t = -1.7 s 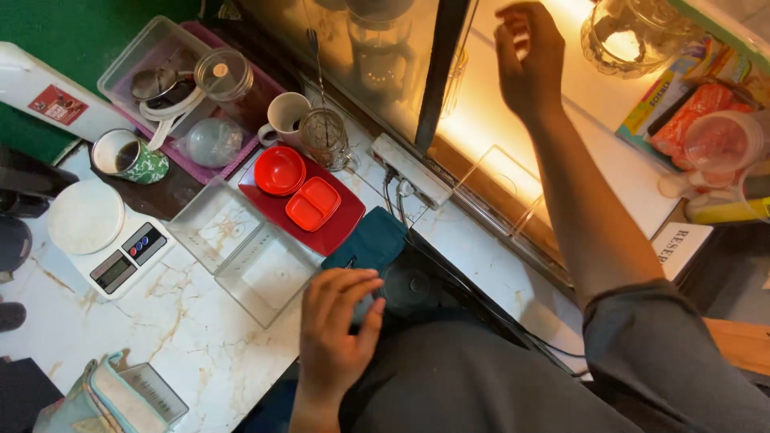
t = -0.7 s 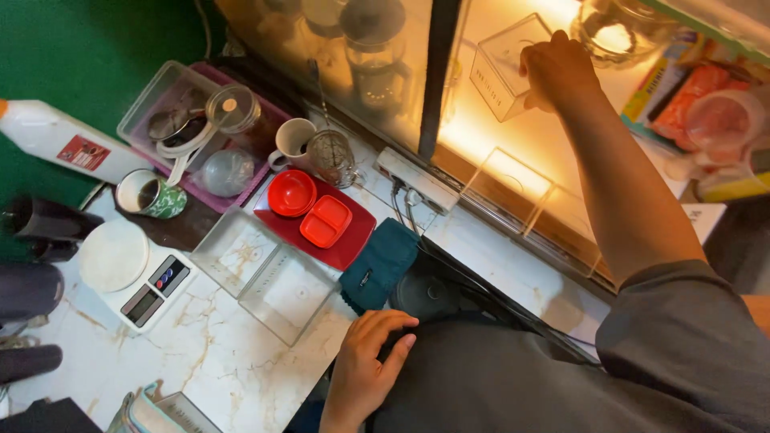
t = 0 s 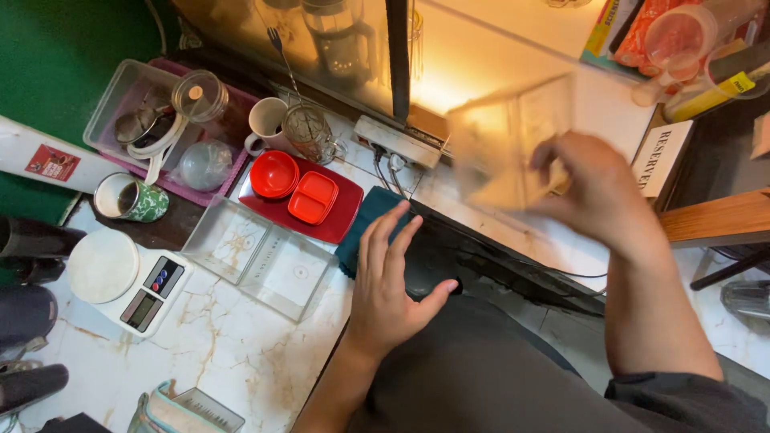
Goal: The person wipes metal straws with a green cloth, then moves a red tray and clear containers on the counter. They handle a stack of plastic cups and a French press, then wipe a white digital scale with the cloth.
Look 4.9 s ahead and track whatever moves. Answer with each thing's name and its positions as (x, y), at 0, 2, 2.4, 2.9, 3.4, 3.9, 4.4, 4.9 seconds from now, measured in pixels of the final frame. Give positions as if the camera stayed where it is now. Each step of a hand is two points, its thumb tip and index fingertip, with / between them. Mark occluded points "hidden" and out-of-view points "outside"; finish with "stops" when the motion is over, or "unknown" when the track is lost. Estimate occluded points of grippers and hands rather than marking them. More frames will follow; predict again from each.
clear square plastic container: (511, 144) (186, 314) (184, 297) (194, 317) stops
container covered with floral cloth: (180, 413) (180, 413) (180, 413) (180, 413) outside outside outside outside
left hand: (450, 279)/(422, 221) (231, 338)/(147, 354) (218, 329)/(148, 328) outside outside outside outside (329, 384)/(327, 381)

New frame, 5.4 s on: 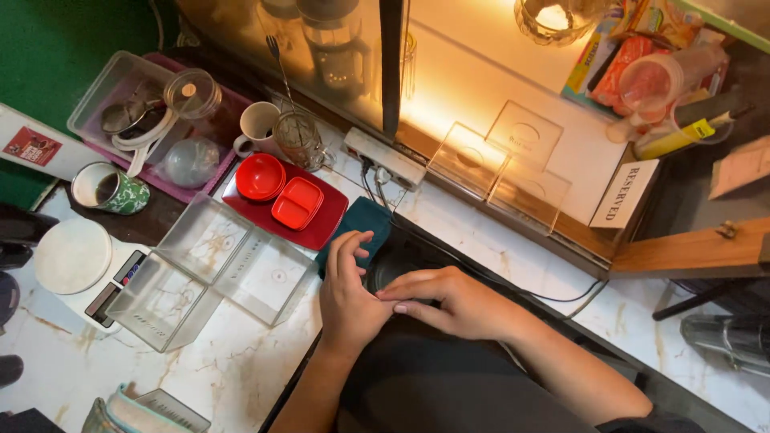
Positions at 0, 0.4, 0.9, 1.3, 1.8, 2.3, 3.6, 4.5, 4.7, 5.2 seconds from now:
faceted drinking glass: (408, 65) (408, 65) (411, 38) (516, 113) (425, 204) (434, 202) (440, 206) stops
French press with dark lid: (334, 46) (334, 46) hidden hidden hidden hidden (480, 96) (494, 231) (490, 233) (501, 233)
left hand: (403, 286)/(367, 236) (373, 266)/(364, 259) (382, 284)/(379, 281) (405, 259)/(397, 240) (405, 247)/(396, 215) (412, 258)/(395, 216) (399, 285)/(400, 261) (431, 321)/(438, 297) (449, 318)/(457, 287) (447, 297)/(450, 274)
right hand: (400, 314)/(384, 302) (396, 103)/(397, 67) (378, 73)/(390, 18) (475, 136)/(513, 84) (403, 219)/(426, 179) (419, 210)/(445, 153) (509, 111)/(509, 112) (515, 278)/(513, 274) (516, 276)/(514, 269) (545, 196)/(553, 177)

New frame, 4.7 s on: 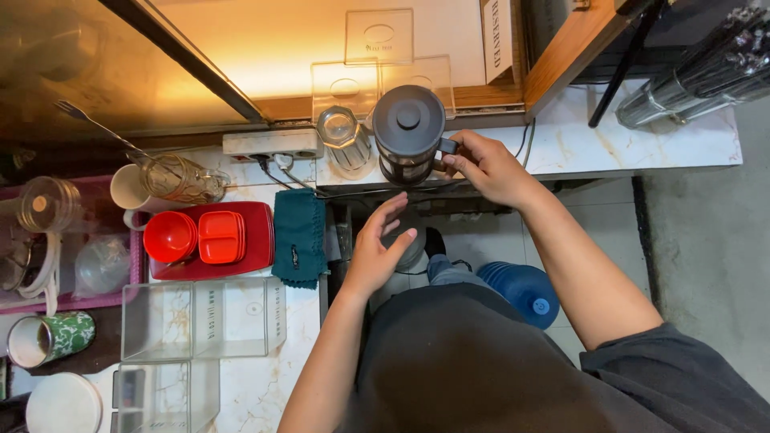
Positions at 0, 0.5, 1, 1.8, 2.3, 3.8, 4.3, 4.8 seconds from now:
French press with dark lid: (408, 133) (440, 110) stops
stack of translucent plastic cups: hidden hidden hidden hidden hidden (590, 219) (562, 206) (440, 255)
left hand: (411, 232)/(405, 200) (398, 214)/(392, 193) (386, 212)/(381, 201) (381, 204)/(384, 198) (385, 222)/(379, 212) (494, 281)/(483, 229) (532, 307)/(505, 231) (485, 328)/(428, 266)
right hand: (450, 158)/(446, 153) (418, 62)/(417, 39) outside (160, 20)/(146, 3) outside (564, 257)/(572, 179) (552, 274)/(523, 195) (482, 307)/(396, 238)

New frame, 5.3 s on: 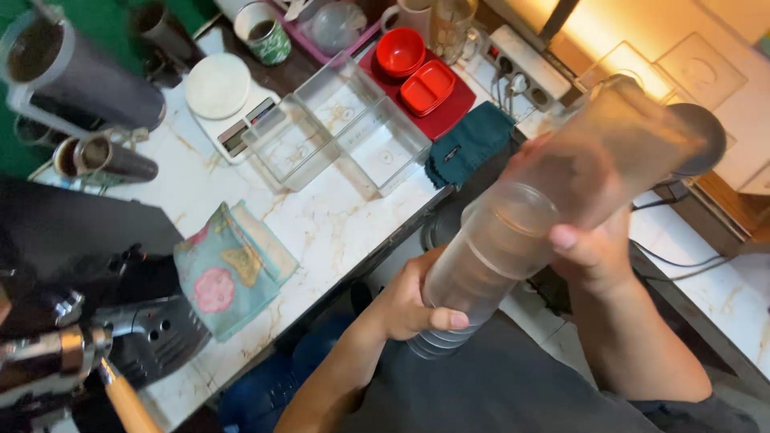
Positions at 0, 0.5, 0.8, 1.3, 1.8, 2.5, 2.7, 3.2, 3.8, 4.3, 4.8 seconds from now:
stack of translucent plastic cups: (481, 269) (500, 263) (550, 269) (606, 284) (615, 300) (560, 266) (575, 276) (604, 313) (654, 313) (640, 342) (584, 274)
translucent plastic cup: (608, 156) outside (703, 212) outside outside hidden hidden hidden hidden hidden hidden
translucent plastic cup: hidden hidden hidden hidden outside (712, 207) (740, 216) stops
left hand: (461, 317)/(480, 249) (490, 317)/(517, 282) (547, 331)/(559, 272) (597, 333)/(596, 278) (608, 343)/(614, 305) (549, 342)/(569, 283) (559, 347)/(575, 274) (592, 363)/(615, 297) (621, 362)/(648, 286) (587, 354)/(654, 282) (551, 315)/(588, 247)
right hand: (549, 240)/(547, 150) (728, 249)/outside (652, 221)/(729, 210) (709, 330)/(727, 263) outside (638, 226)/(745, 208) (631, 307)/(661, 257) outside (688, 295)/outside outside (759, 268)/outside

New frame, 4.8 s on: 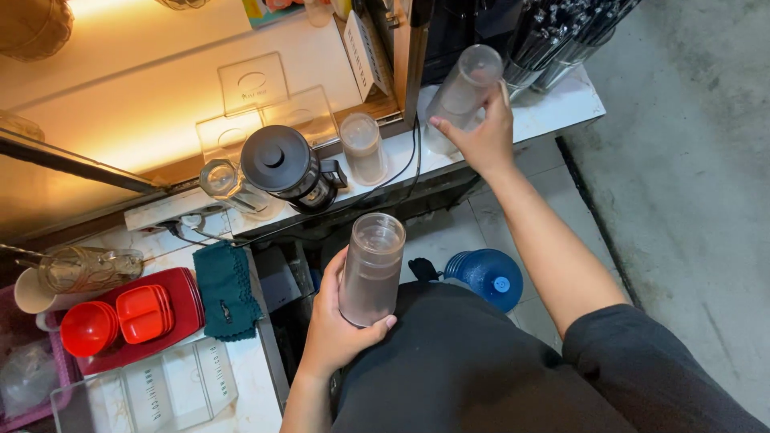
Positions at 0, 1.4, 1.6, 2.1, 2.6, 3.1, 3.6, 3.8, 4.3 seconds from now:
stack of translucent plastic cups: (372, 269) (366, 263) (368, 260) (359, 252) (389, 256) (321, 312) (325, 296) (384, 279) (552, 54)
translucent plastic cup: (464, 91) (486, 85) (486, 85) hidden hidden hidden hidden hidden hidden
translucent plastic cup: hidden (613, 65) (499, 72) (458, 94) (455, 106) stops
translucent plastic cup: hidden hidden hidden hidden hidden (393, 105) (373, 154) stops
left hand: (391, 323)/(353, 249) (383, 307)/(348, 253) (384, 305)/(345, 254) (384, 298)/(340, 247) (409, 306)/(336, 224) (340, 352)/(323, 295) (355, 326)/(309, 274) (397, 311)/(355, 255) (415, 300)/(410, 269)
right hand: (436, 124)/(474, 82) (537, 113)/(598, 42) (454, 120)/(491, 65) (435, 143)/(484, 92) (389, 293)/(382, 242) (369, 151)/(398, 85) (378, 198)/(399, 150) (397, 297)/(384, 238) (514, 93)/(574, 24)

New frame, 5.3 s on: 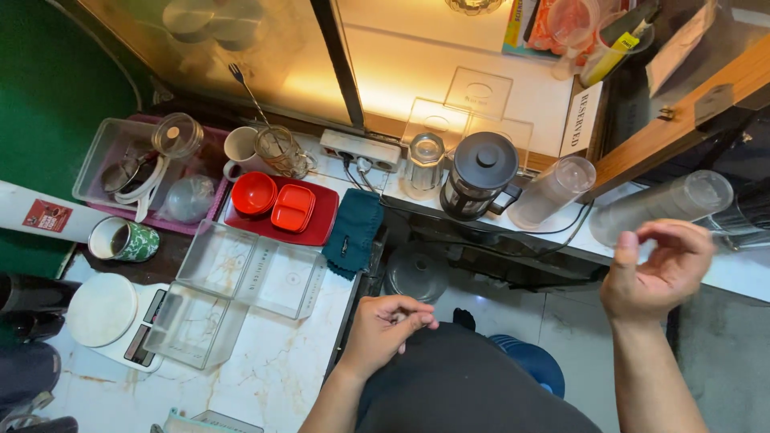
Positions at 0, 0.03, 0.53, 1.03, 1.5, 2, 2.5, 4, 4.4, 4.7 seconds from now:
translucent domed shaker lid: hidden hidden hidden hidden hidden hidden outside (495, 304) (501, 308) (492, 290)
left hand: (425, 317)/(431, 311) (421, 314)/(426, 312) (323, 280)/(408, 267) (251, 245)/(304, 226) (504, 245)/(511, 228) unknown
right hand: (623, 239)/(649, 238) (614, 235)/(628, 236) (358, 337)/(344, 286) (410, 318)/(405, 301) (460, 359)/(456, 345) (505, 316)/(498, 303) (549, 315)/(525, 294) (506, 337)/(481, 280) (511, 338)/(487, 283) (493, 319)/(488, 266)

